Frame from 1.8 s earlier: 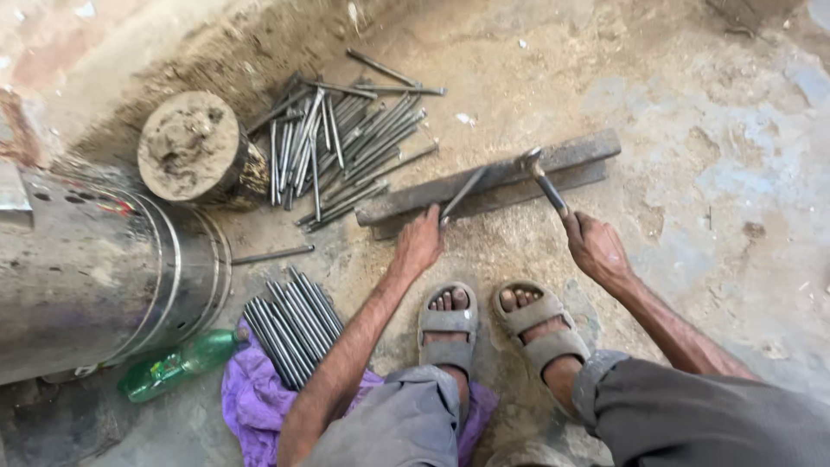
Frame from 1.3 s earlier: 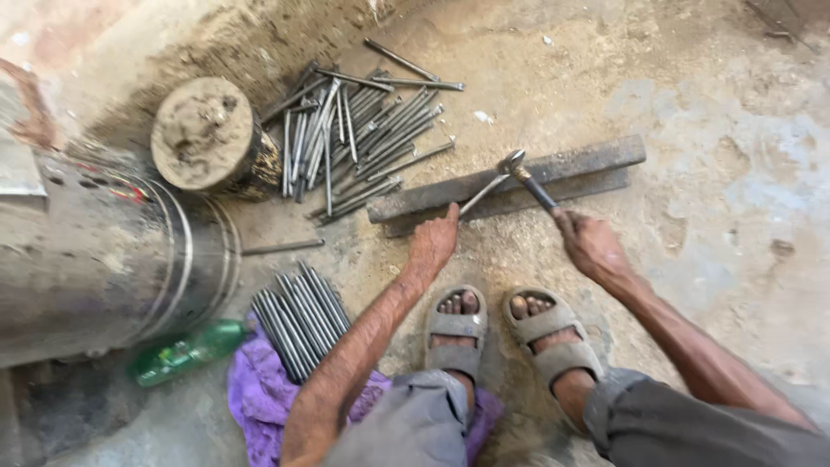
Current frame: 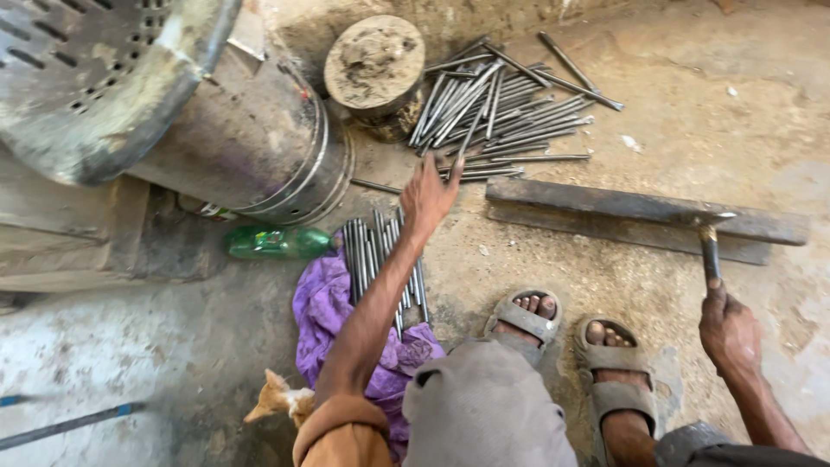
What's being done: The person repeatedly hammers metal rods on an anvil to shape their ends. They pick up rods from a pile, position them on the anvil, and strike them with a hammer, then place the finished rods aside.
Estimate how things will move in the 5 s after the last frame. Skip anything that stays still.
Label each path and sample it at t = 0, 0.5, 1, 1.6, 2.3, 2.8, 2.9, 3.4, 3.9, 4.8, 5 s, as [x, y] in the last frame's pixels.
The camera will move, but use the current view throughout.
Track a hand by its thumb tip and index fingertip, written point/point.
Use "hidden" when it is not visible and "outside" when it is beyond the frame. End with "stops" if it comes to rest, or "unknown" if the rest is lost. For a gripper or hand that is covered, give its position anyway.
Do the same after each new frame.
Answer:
hammer with dark handle: [711, 254] [714, 252] [706, 254] [693, 257] [691, 260] [692, 262] [693, 264] [698, 267] [702, 253] [788, 232] [706, 208]
steel rod: hidden [413, 259] [417, 258] [571, 223] [585, 233] [550, 74] [499, 62] [570, 159] [558, 240] [583, 220] [588, 219]
left hand: [459, 167]/[431, 163] [432, 288]/[408, 283] [429, 282]/[412, 280] [540, 242]/[538, 224] [585, 236]/[616, 227] [586, 75]/[542, 3] [535, 63]/[488, 0] [553, 193]/[550, 181] [540, 245]/[527, 244] [551, 238]/[539, 237] [551, 231]/[545, 230]
right hand: [716, 281]/[708, 311] [717, 281]/[704, 322] [708, 281]/[700, 309] [697, 283]/[688, 310] [694, 285]/[682, 312] [695, 288]/[681, 321] [697, 289]/[683, 322] [704, 294]/[690, 322] [709, 281]/[705, 312] [739, 270]/[717, 263] [723, 233]/[706, 262]

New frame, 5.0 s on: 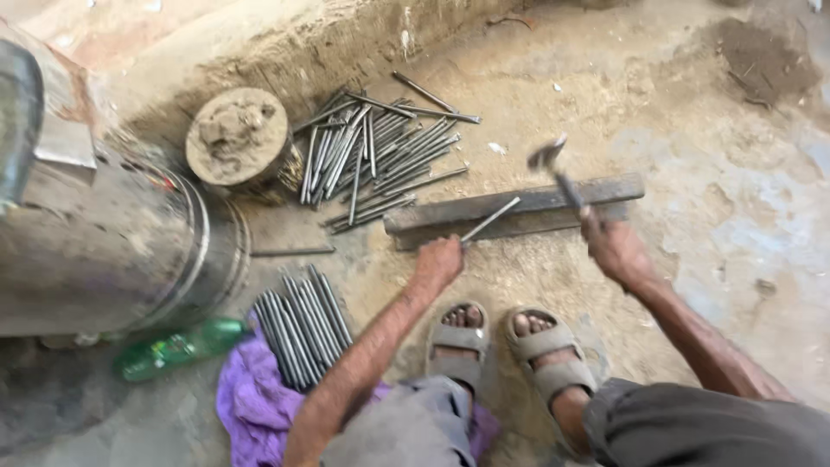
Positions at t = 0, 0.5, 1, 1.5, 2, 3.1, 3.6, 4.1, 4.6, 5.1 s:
hammer with dark handle: [568, 189] [562, 209] [582, 167] [571, 184] [576, 181] [549, 230] [538, 228] [559, 213] [548, 215] [548, 223]
steel rod: [486, 223] [484, 223] [487, 220] [482, 219] [484, 220] [479, 252] [475, 224] [478, 224] [485, 237] [463, 264]
left hand: [459, 244]/[453, 245] [455, 241]/[450, 240] [464, 240]/[456, 238] [456, 240]/[457, 230] [456, 238]/[457, 227] [460, 266]/[454, 261] [441, 244]/[442, 239] [441, 241]/[443, 232] [459, 261]/[458, 248] [456, 276]/[450, 269]
right hand: [586, 206]/[585, 233] [573, 223]/[581, 240] [608, 206]/[600, 235] [588, 207]/[590, 224] [595, 211]/[600, 222] [559, 246]/[564, 271] [550, 243]/[555, 268] [567, 226]/[571, 243] [557, 243]/[563, 249] [558, 241]/[566, 265]

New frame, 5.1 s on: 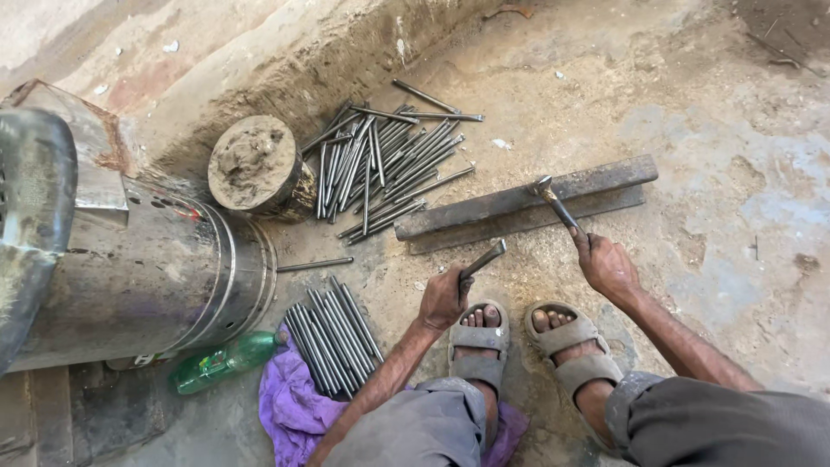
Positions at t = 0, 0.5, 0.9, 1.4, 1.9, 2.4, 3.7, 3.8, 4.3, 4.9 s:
hammer with dark handle: [563, 214] [564, 220] [570, 193] [604, 148] [557, 204] [572, 212] [580, 198] [559, 224] [562, 212] [565, 220]
steel rod: [477, 263] [502, 227] [496, 228] [492, 226] [502, 253] [467, 290] [499, 222] stops
left hand: [472, 276]/[466, 270] [495, 251]/[482, 245] [479, 246]/[477, 251] [476, 241]/[472, 248] [477, 270]/[477, 258] [458, 305]/[459, 307] [478, 242]/[472, 244] stops
right hand: [574, 231]/[586, 254] [576, 236]/[582, 266] [589, 223]/[593, 249] [610, 191]/[599, 218] [576, 222]/[587, 237] [583, 231]/[590, 254] [590, 230]/[584, 244] [568, 242]/[575, 253] [579, 242]/[585, 255] [581, 244]/[590, 262]

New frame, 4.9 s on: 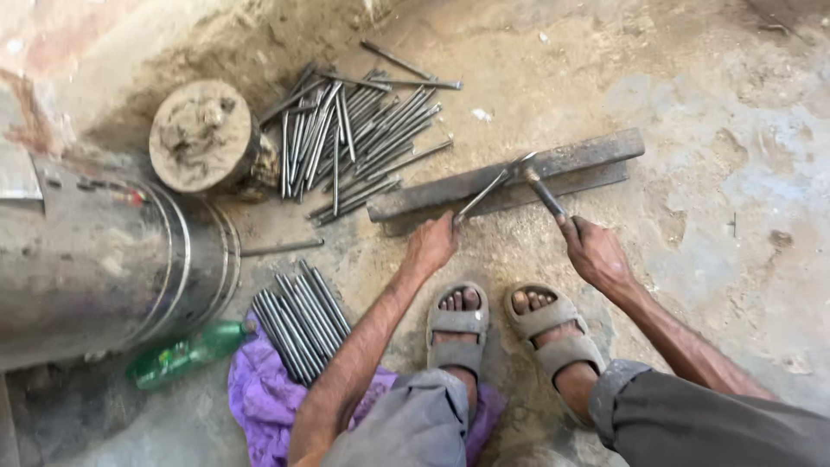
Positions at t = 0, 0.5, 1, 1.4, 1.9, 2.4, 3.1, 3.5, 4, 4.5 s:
hammer with dark handle: [546, 196] [576, 168] [566, 181] [544, 191] [582, 186] [587, 185] [604, 181] [600, 185] [593, 186] [589, 188]
steel rod: [477, 200] [480, 196] [479, 193] [476, 193] [355, 156] hidden hidden hidden hidden hidden
steel rod: hidden hidden hidden hidden hidden hidden [340, 296] [361, 259] [363, 212] [374, 207]
left hand: [458, 222]/[451, 219] [457, 224]/[452, 219] [455, 221]/[451, 216] [453, 217]/[451, 211] [376, 172]/[331, 167] [326, 279]/[311, 282] [374, 312]/[361, 325] [374, 292]/[375, 288] [399, 237]/[403, 223] [401, 242]/[405, 238]
right hand: [561, 221]/[569, 239] [587, 206]/[584, 225] [574, 208]/[574, 213] [562, 220]/[567, 232] [595, 211]/[598, 228] [598, 211]/[601, 228] [608, 201]/[615, 232] [606, 207]/[612, 239] [600, 211]/[603, 240] [598, 216]/[596, 241]

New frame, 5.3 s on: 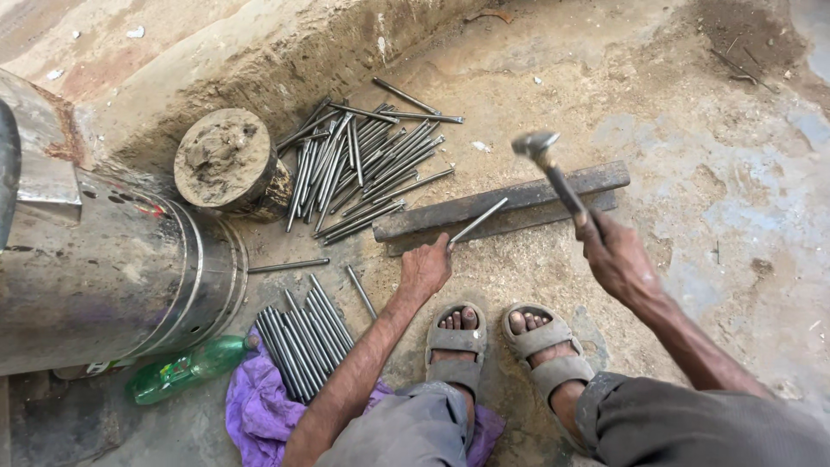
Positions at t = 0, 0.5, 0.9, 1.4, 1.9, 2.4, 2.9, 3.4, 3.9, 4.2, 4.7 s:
hammer with dark handle: [564, 191] [549, 200] [558, 207] [565, 204] [548, 212] [549, 208] [544, 210] [565, 214] [559, 221] [548, 225] [536, 169]
steel rod: [473, 224] [477, 226] [478, 227] [474, 221] [477, 225] [478, 224] [479, 223] [463, 276] [471, 233] [463, 225] [460, 221]
left hand: [451, 248]/[443, 245] [453, 256]/[448, 253] [459, 252]/[450, 252] [456, 248]/[443, 234] [448, 255]/[444, 252] [454, 252]/[449, 252] [454, 247]/[448, 249] [444, 289]/[444, 282] [447, 264]/[440, 268] [436, 252]/[428, 255] [433, 239]/[424, 239]
right hand: [585, 223]/[582, 240] [563, 223]/[573, 241] [571, 222]/[563, 227] [573, 219]/[582, 242] [563, 230]/[564, 244] [564, 222]/[571, 240] [561, 216]/[573, 235] [575, 235]/[583, 253] [566, 239]/[573, 259] [558, 247]/[564, 266] [563, 199]/[569, 216]

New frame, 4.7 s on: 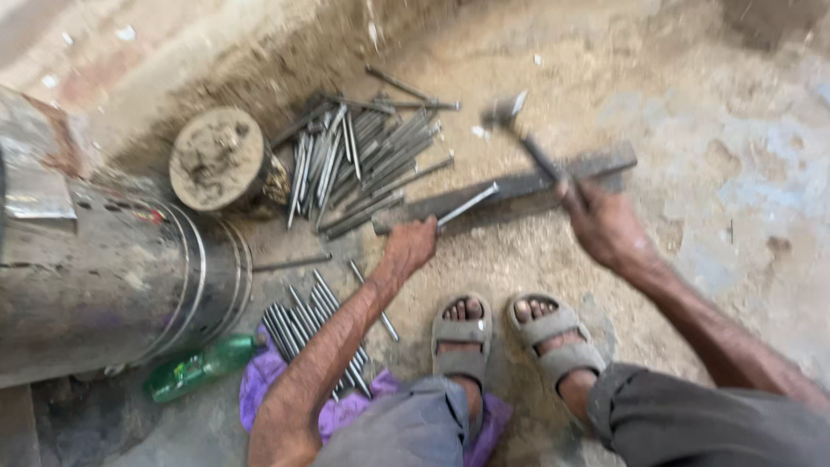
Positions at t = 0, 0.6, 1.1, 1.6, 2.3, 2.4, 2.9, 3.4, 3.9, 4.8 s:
hammer with dark handle: [536, 154] [561, 157] [539, 204] [541, 204] [529, 204] [534, 185] [542, 189] [528, 205] [559, 193] [542, 195]
steel rod: [462, 209] [462, 214] [457, 266] [466, 215] [467, 210] [469, 211] [469, 210] [467, 213] [482, 218] [475, 208]
left hand: [435, 229]/[426, 230] [432, 232]/[426, 234] [442, 278]/[436, 275] [449, 244]/[439, 245] [438, 236]/[436, 233] [440, 242]/[436, 239] [441, 241]/[437, 235] [446, 237]/[438, 236] [451, 236]/[449, 219] [442, 237]/[446, 221]
right hand: [565, 185]/[572, 201] [573, 200]/[576, 218] [551, 222]/[564, 247] [554, 226]/[558, 249] [548, 226]/[560, 242] [555, 216]/[558, 232] [561, 211]/[558, 229] [550, 229]/[559, 257] [581, 217]/[585, 250] [563, 219]/[574, 241]

